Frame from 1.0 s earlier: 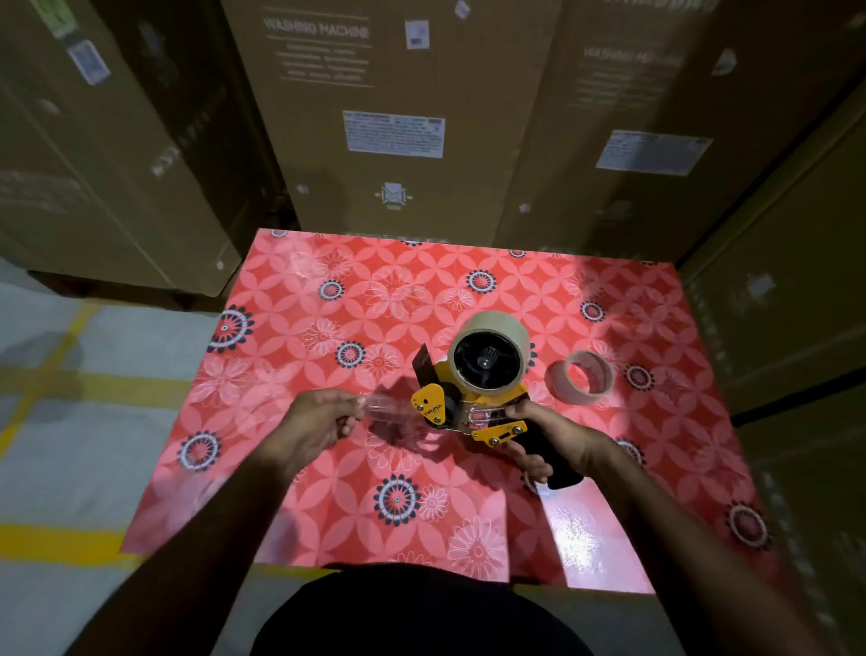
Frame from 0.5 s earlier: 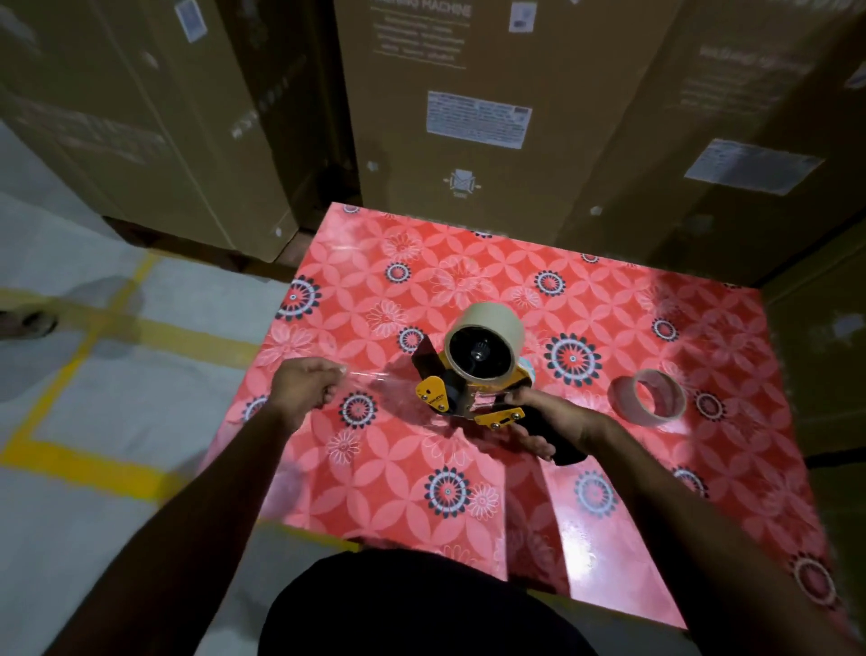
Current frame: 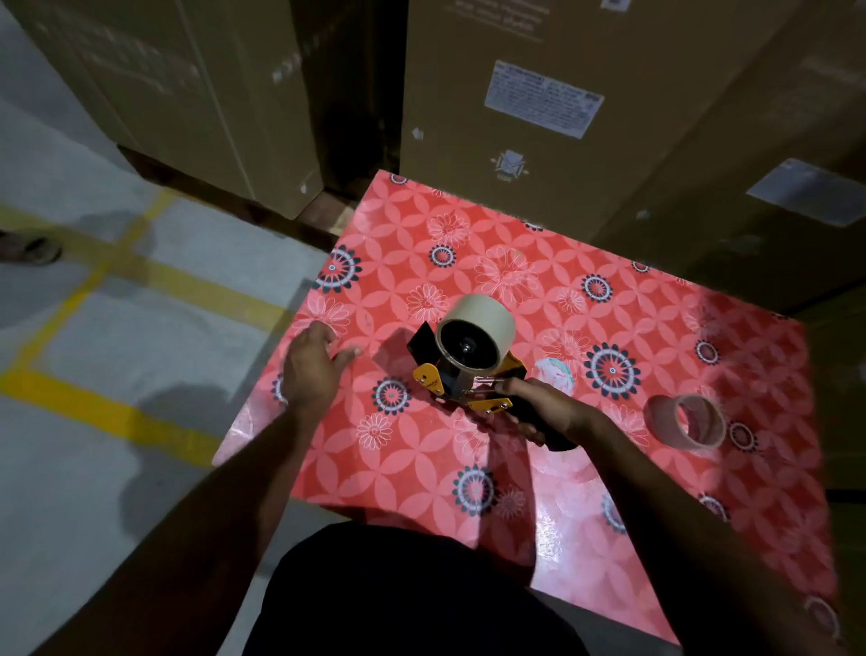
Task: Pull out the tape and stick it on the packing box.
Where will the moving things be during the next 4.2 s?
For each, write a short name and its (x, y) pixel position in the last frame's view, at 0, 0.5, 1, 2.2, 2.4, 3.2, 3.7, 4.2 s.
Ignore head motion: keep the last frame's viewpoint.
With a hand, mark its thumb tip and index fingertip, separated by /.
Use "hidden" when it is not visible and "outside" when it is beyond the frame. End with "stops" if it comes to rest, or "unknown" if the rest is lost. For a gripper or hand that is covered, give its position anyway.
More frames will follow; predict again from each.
yellow and black tape dispenser with tape roll: (472, 371) (471, 376) (510, 393) (584, 436) (603, 445) (549, 442) (600, 363) (616, 416)
clear tape strip: (368, 356) (366, 354) (394, 365) (430, 395) (433, 396) (427, 394) (434, 391) (434, 391)
left hand: (355, 354)/(335, 346) (380, 385)/(371, 343) (403, 402)/(388, 354) (484, 451)/(469, 395) (482, 453)/(471, 396) (489, 469)/(473, 396) (489, 466)/(474, 396) (496, 468)/(479, 392)
right hand: (492, 387)/(512, 418) (490, 391)/(512, 424) (531, 405)/(551, 442) (617, 458)/(634, 500) (641, 457)/(652, 491) (584, 459)/(595, 413) (622, 389)/(656, 349) (618, 426)/(592, 461)

